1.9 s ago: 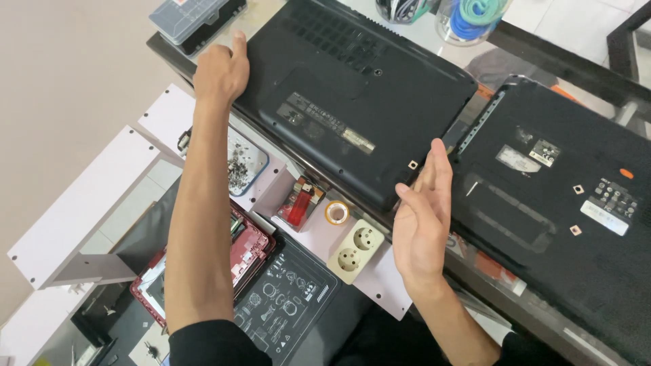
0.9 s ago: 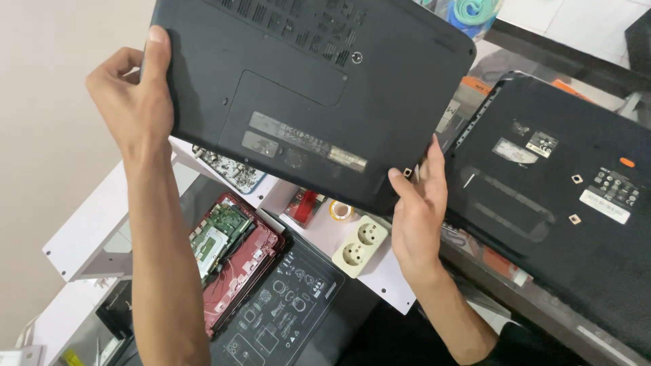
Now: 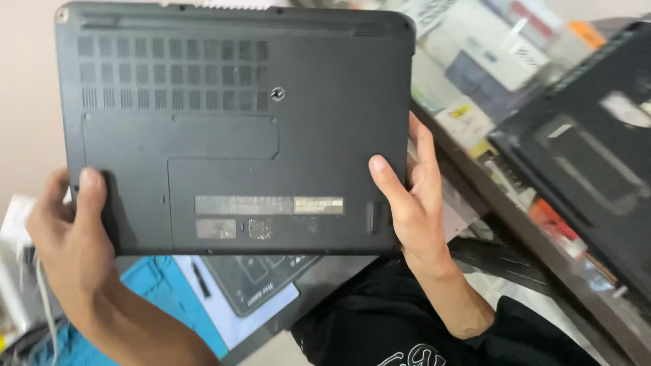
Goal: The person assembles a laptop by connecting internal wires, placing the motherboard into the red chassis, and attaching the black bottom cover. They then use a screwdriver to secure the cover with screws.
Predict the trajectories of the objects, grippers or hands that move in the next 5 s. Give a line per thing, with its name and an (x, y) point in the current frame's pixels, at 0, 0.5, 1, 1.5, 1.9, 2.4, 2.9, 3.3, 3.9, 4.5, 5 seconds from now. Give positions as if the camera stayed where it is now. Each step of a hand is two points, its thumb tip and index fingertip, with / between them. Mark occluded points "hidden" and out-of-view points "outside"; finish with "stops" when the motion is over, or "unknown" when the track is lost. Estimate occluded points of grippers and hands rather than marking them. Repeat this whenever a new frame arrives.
black laptop with vented bottom cover: (239, 130) (235, 267) (286, 278) (287, 262) (288, 256) (284, 252) (283, 251) (282, 249) (274, 259) stops
left hand: (94, 174)/(95, 169) (183, 329)/(180, 335) (251, 336)/(243, 342) (252, 312)/(239, 320) (250, 306)/(240, 313) (246, 308)/(237, 311) (253, 305)/(237, 312) (243, 307)/(232, 312) (177, 212)/(180, 208) (195, 202)/(193, 202) (199, 205)/(193, 202)
right hand: (373, 159)/(394, 108) (304, 240)/(305, 197) (348, 247)/(347, 216) (348, 238)/(347, 206) (348, 240)/(349, 202) (344, 243)/(344, 200) (338, 239)/(347, 196) (334, 232)/(337, 195) (278, 143)/(291, 122) (277, 132)/(293, 122) (285, 132)/(292, 125)

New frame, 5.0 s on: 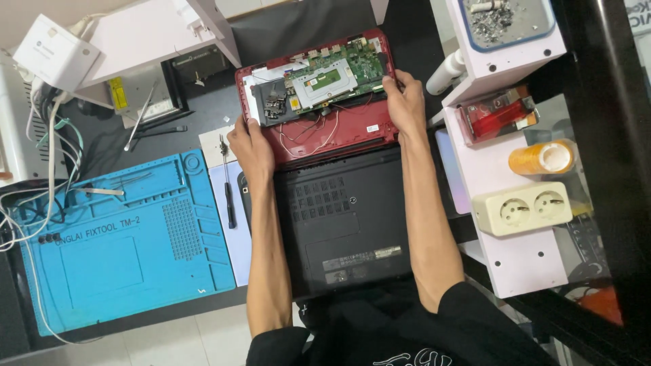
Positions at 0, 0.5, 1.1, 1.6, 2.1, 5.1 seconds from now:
red laptop chassis with motherboard: (319, 100) (311, 97) (290, 112) (280, 117) (438, 49) outside
left hand: (251, 121)/(242, 113) (244, 119)/(233, 112) (220, 136)/(200, 126) (185, 133)/(165, 120) outside unknown
right hand: (387, 77)/(393, 71) (384, 74)/(385, 65) (360, 96)/(380, 71) (361, 117)/(387, 71) (570, 146)/(577, 53) outside

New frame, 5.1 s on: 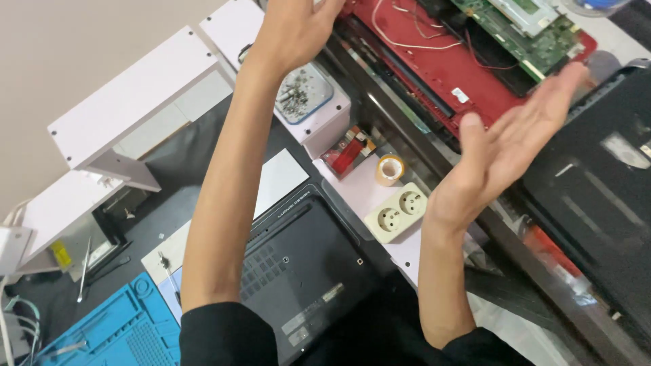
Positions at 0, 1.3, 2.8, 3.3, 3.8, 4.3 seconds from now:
black laptop with vented bottom cover: (283, 285) (266, 265) (268, 266) (257, 261) (220, 213) (219, 179)
right hand: (460, 122)/(535, 79) (333, 227)/(341, 190) (335, 220)/(337, 187) (319, 220)/(324, 181) (292, 170)/(296, 139) (288, 139)/(290, 110)

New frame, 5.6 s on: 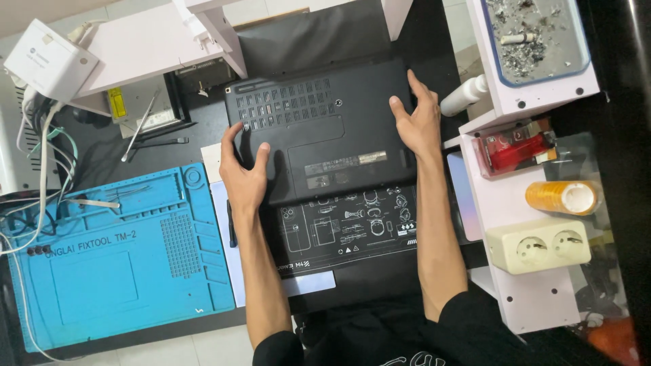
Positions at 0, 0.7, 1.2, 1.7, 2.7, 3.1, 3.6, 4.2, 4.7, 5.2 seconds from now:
dark-handled screwdriver: (230, 211) (230, 211) (230, 211) (230, 211) hidden hidden (221, 200) (200, 185) (224, 160) (253, 109)
left hand: (264, 147)/(240, 125) (264, 145)/(239, 124) (264, 147)/(240, 126) (248, 151)/(238, 127) (247, 154)/(233, 132) (246, 155)/(231, 134) (221, 180)/(213, 179) (204, 191)/(207, 195) (223, 163)/(225, 164) (238, 112)/(222, 113)
right hand: (393, 101)/(412, 71) (392, 99)/(411, 71) (393, 100)/(410, 70) (396, 106)/(408, 71) (396, 110)/(405, 73) (392, 114)/(400, 76) (372, 119)/(379, 82) (322, 154)/(323, 113) (324, 154)/(323, 112) (327, 136)/(326, 97)

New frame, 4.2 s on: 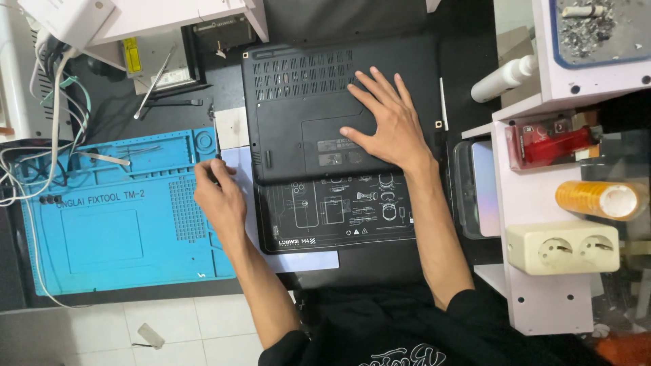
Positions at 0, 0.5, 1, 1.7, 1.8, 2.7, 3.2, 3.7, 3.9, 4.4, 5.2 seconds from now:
dark-handled screwdriver: (217, 153) (253, 126) hidden outside outside (417, 13) (400, 22) (392, 23) (389, 23) (384, 44) (382, 36)
left hand: (218, 160)/(220, 165) (240, 132)/(242, 133) (262, 76)/(245, 76) (328, 19)/(329, 29) (339, 23)/(338, 29) (361, 36)/(365, 36) (358, 29)/(376, 2) (387, 32)/(389, 15) (391, 30)/(383, 20) (375, 39)/(387, 20) (391, 34)/(380, 28)
right hand: (345, 133)/(350, 87) (347, 133)/(351, 86) (353, 113)/(356, 70) (352, 115)/(359, 78) (352, 115)/(361, 81) (363, 94)/(366, 84) (363, 94)/(365, 85) (367, 95)/(367, 84) (365, 97)/(365, 75) (364, 96)/(365, 86) (363, 96)/(365, 85)

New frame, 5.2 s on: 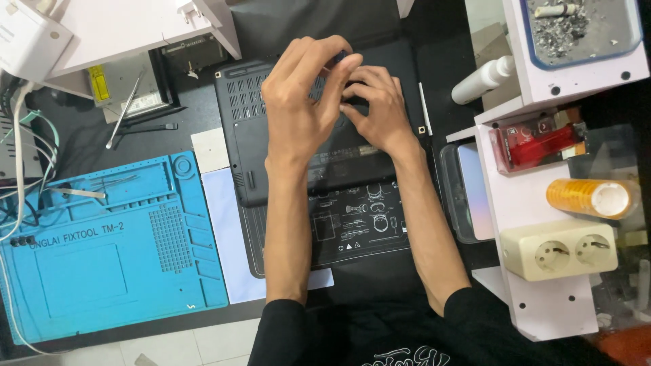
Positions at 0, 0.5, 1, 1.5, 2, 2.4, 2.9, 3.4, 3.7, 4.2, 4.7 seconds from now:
dark-handled screwdriver: (337, 69) (342, 65) (348, 60) (353, 61) (345, 64) (345, 65) (335, 72) (332, 77) (335, 77) (343, 79) (343, 78)
left hand: (358, 53)/(346, 48) (363, 48)/(348, 45) (369, 41)/(352, 42) (379, 39)/(361, 40) (331, 60)/(335, 50) (338, 53)/(337, 51) (326, 54)/(320, 54) (308, 68)/(312, 63) (321, 62)/(319, 60) (322, 71)/(331, 55) (326, 56)/(330, 48)
right hand: (342, 110)/(344, 98) (343, 107)/(344, 94) (343, 105)/(346, 96) (343, 103)/(343, 87) (346, 103)/(346, 96) (355, 100)/(345, 94) (363, 99)/(345, 92) (368, 97)/(347, 90) (365, 98)/(347, 91) (359, 97)/(346, 96) (353, 100)/(345, 101)

